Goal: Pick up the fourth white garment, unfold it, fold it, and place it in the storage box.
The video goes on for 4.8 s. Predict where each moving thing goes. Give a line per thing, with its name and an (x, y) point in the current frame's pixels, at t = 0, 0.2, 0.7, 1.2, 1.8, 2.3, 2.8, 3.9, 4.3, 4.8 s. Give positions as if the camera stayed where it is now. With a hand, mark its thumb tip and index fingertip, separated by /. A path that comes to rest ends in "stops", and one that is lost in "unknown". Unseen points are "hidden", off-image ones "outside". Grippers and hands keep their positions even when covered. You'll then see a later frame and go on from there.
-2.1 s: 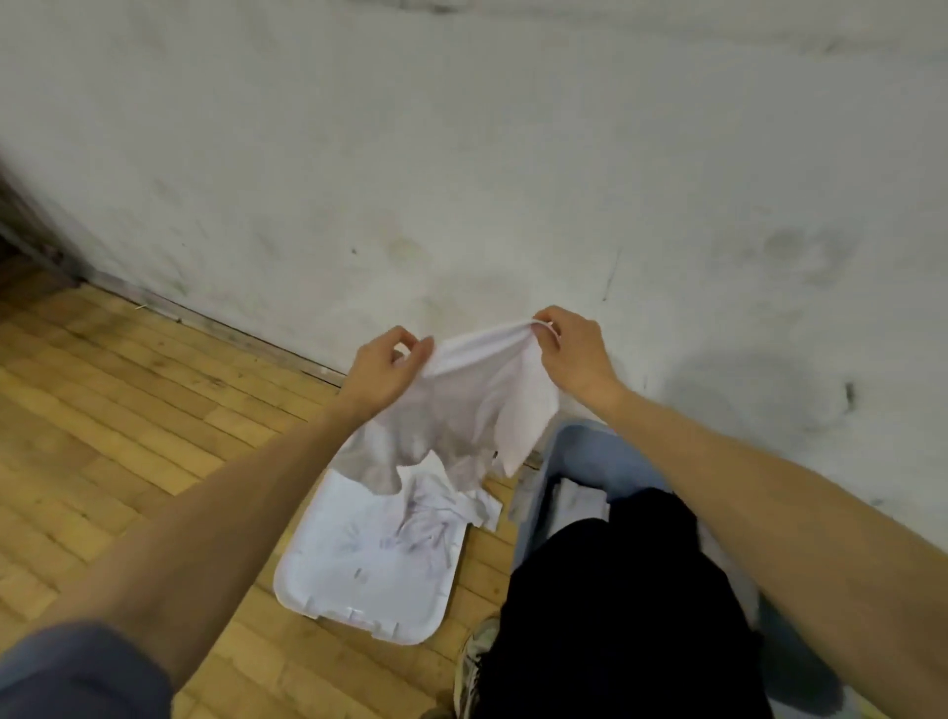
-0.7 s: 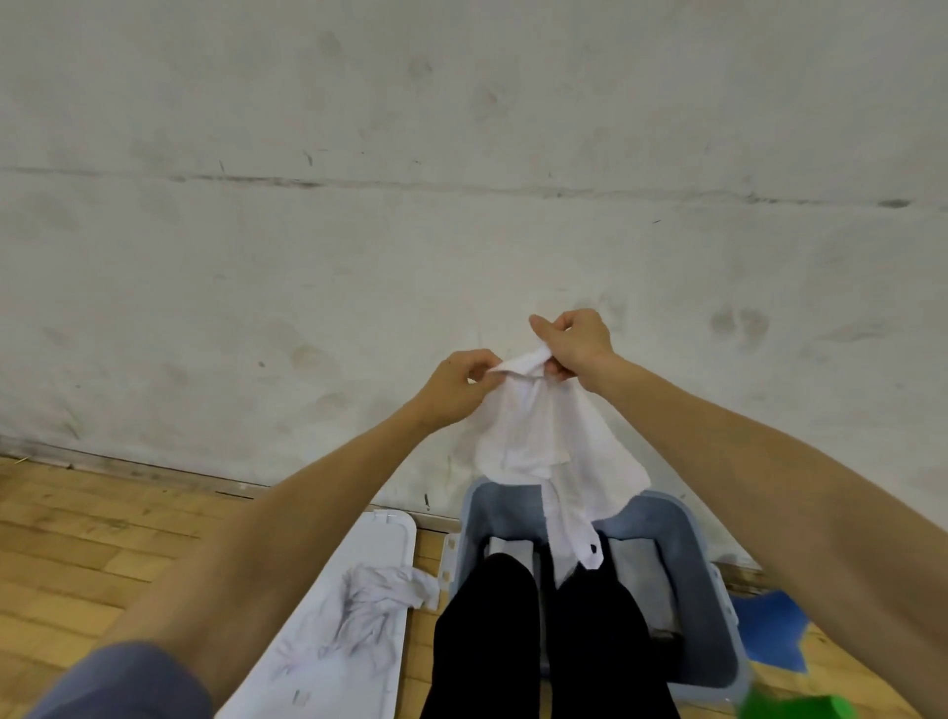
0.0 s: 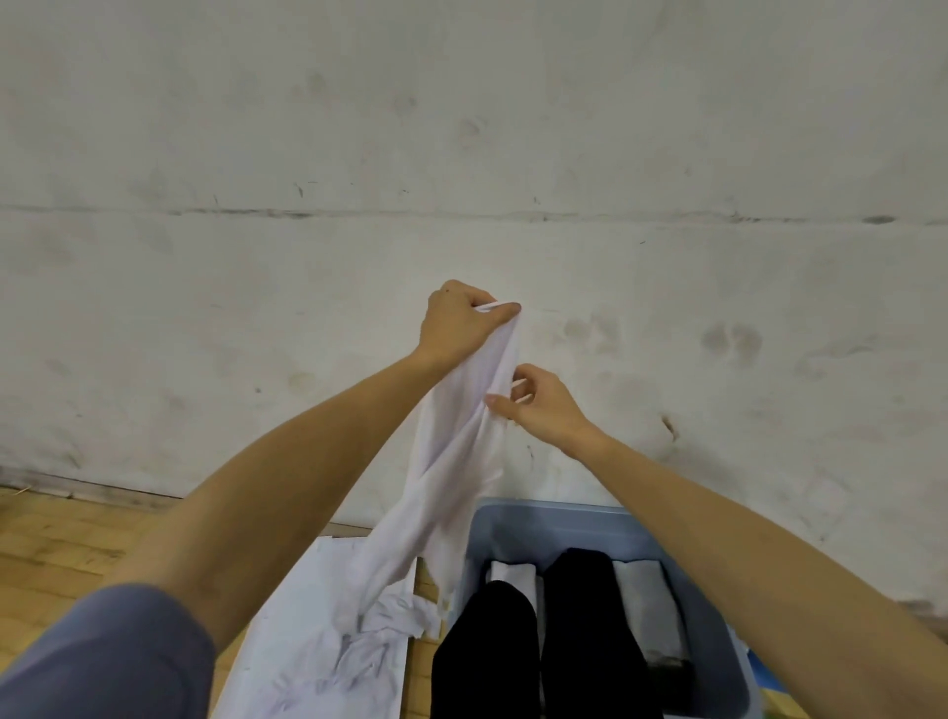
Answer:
white tank top: (452, 445) (463, 419) (513, 467) (498, 420) (532, 410) (560, 439) (547, 449) (550, 444) (539, 450) (539, 451)
left hand: (514, 305)/(488, 331) (478, 292)/(451, 321) (415, 419)/(421, 407) (458, 501)/(460, 552) (425, 419)/(454, 430) (402, 391)/(412, 402) (436, 383)/(449, 398) (408, 355)/(413, 329) (404, 363)/(436, 356) (424, 373)/(410, 383)
right hand: (481, 394)/(498, 395) (482, 418)/(497, 436) (485, 326)/(505, 353) (505, 262)/(517, 302) (599, 250)/(573, 283) (664, 295)/(646, 333) (702, 312)/(682, 340) (707, 364)/(720, 363) (688, 411)/(689, 397) (695, 408)/(700, 410)

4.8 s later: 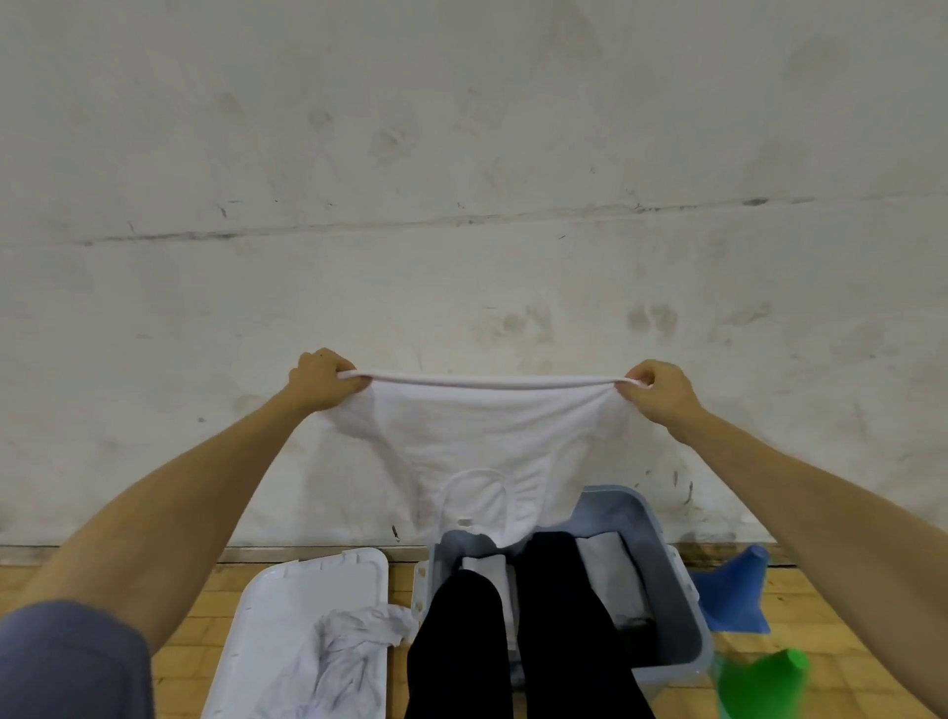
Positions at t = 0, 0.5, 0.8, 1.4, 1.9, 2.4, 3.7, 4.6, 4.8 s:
white tank top: (486, 442) (503, 456) (502, 452) (500, 455) (492, 490) (467, 493) (467, 460) (495, 422) (502, 454)
left hand: (368, 381)/(355, 392) (363, 411)/(363, 423) (352, 395)/(372, 409) (427, 384)/(436, 395) (474, 392)/(483, 411) (459, 415)/(460, 422) (411, 404)/(403, 402) (421, 380)/(439, 392) (428, 415)/(442, 442)
right hand: (622, 383)/(626, 385) (650, 368)/(649, 372) (628, 367)/(631, 378) (565, 373)/(574, 391) (487, 394)/(489, 400) (467, 431)/(466, 424) (519, 394)/(523, 401) (562, 369)/(559, 396) (573, 408)/(570, 432)

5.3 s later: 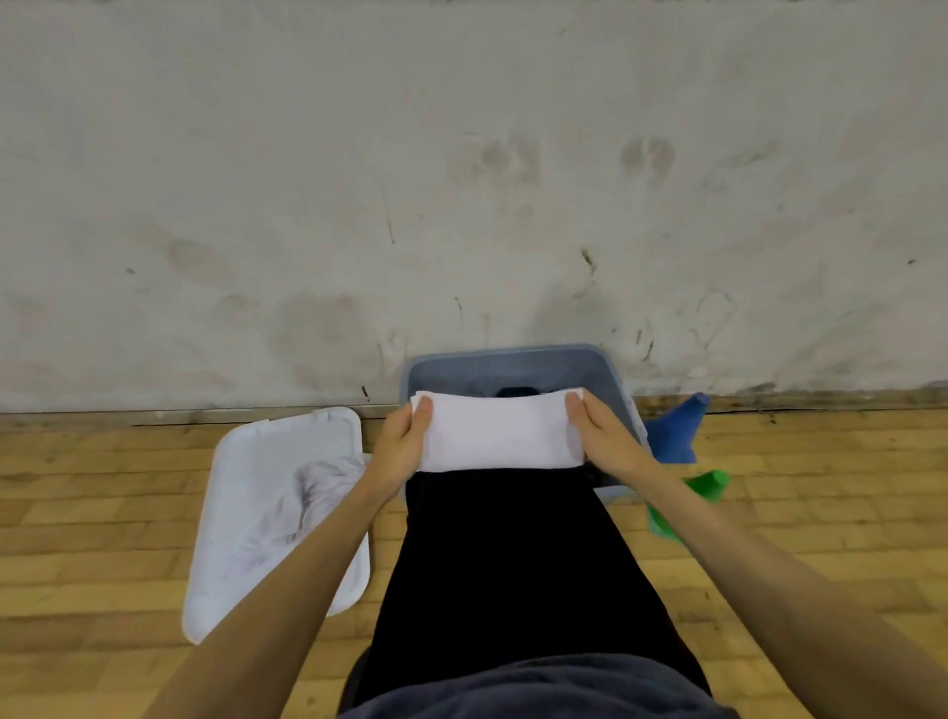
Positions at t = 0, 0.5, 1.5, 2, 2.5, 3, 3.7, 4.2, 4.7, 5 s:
white tank top: (498, 431) (492, 451) (494, 447) (494, 453) (491, 407) (498, 442) (489, 437) (491, 360) (477, 350) (472, 413)
left hand: (425, 399)/(438, 408) (421, 420)/(416, 423) (425, 414)/(425, 432) (453, 386)/(459, 406) (447, 366)/(447, 354) (417, 463)/(438, 455) (519, 469)/(539, 422) (486, 342)/(491, 326) (465, 315)/(466, 323) (459, 385)/(458, 389)
right hand: (566, 394)/(555, 400) (561, 411)/(558, 434) (542, 399)/(555, 421) (518, 392)/(523, 411) (534, 365)/(529, 348) (568, 467)/(554, 464) (606, 454)/(584, 442) (556, 376)/(549, 368) (502, 367)/(500, 359) (492, 426)/(492, 418)

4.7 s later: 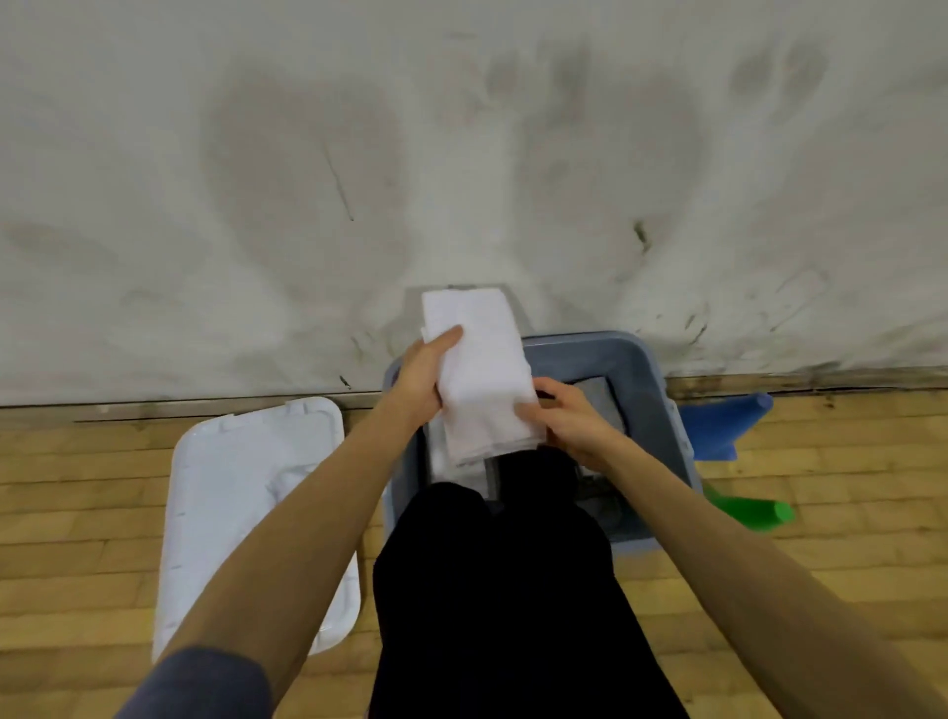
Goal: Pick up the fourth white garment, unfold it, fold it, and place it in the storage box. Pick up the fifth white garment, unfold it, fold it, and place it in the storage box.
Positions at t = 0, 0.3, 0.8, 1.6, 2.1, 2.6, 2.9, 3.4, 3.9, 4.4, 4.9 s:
white tank top: (480, 374) (473, 425) (457, 450) (476, 448) (468, 441) (458, 434) stops
white tank top: (289, 480) (289, 480) (289, 480) (289, 480) (289, 480) (289, 480) (289, 480) (287, 502) (281, 504) (261, 494) (235, 474)
left hand: (463, 333)/(464, 336) (457, 395)/(456, 395) (440, 422)/(436, 419) (458, 413)/(445, 430) (453, 424)/(444, 418) (281, 436)/(294, 442) (249, 525)/(258, 526) (303, 509)/(300, 490) (308, 480)/(315, 478) (266, 471)/(243, 468) (198, 405)/(140, 429)
right hand: (515, 408)/(512, 390) (499, 451)/(500, 436) (478, 481)/(477, 464) (494, 467)/(501, 491) (485, 460)/(486, 481) (328, 428)/(332, 434) (297, 482)/(299, 482) (333, 501)/(348, 477) (343, 479)/(344, 474) (270, 466)/(288, 451) (235, 387)/(289, 394)

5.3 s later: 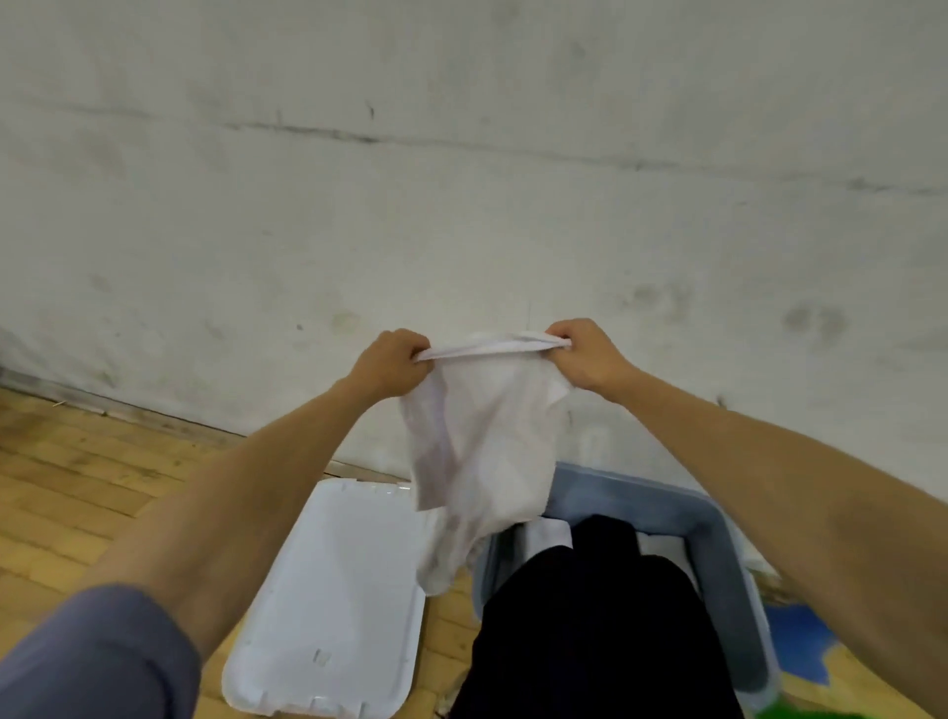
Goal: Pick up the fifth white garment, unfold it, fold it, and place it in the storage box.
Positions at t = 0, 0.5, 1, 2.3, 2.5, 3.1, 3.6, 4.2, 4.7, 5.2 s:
white tank top: (481, 437) (539, 390) (543, 381) (563, 368) (573, 371) (584, 366) (595, 380) (613, 391) (605, 429) (600, 426)
left hand: (425, 361)/(423, 371) (514, 318)/(507, 328) (463, 281)/(520, 311) (439, 273)/(413, 274) (436, 260)/(428, 268) (422, 269)/(419, 267) (458, 288)/(463, 276) (470, 305)/(473, 313) (489, 323)/(481, 337) (530, 323)/(527, 333)
right hand: (551, 351)/(553, 366) (552, 341)/(553, 327) (607, 313)/(584, 325) (707, 308)/(711, 314) (729, 303)/(732, 313) (769, 312)/(774, 323) (761, 332)/(772, 319) (795, 347)/(800, 347) (782, 362)/(774, 375) (710, 333)/(706, 347)

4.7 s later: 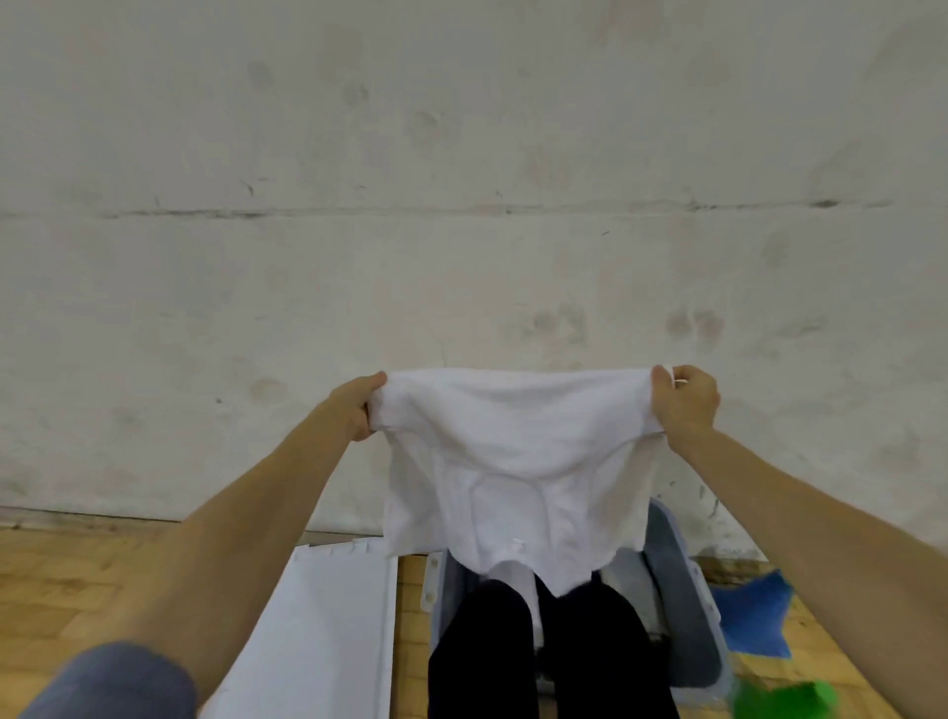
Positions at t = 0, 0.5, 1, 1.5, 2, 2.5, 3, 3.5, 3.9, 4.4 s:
white tank top: (518, 460) (511, 459) (496, 498) (490, 424) (468, 459) (508, 426) (521, 433) (535, 487) (538, 609) (541, 644)
left hand: (393, 376)/(391, 388) (431, 370)/(432, 379) (478, 360)/(497, 395) (474, 342)/(487, 354) (441, 329)/(443, 343) (450, 364)/(453, 384) (459, 357)/(468, 382) (469, 444)/(480, 463) (465, 569)/(477, 584) (462, 604)/(465, 600)
right hand: (661, 371)/(658, 383) (593, 355)/(592, 368) (500, 376)/(491, 393) (502, 413)/(546, 372) (538, 429)/(546, 426) (568, 361)/(561, 377) (591, 350)/(586, 373) (604, 437)/(604, 469) (621, 570)/(622, 605) (622, 616)/(619, 642)

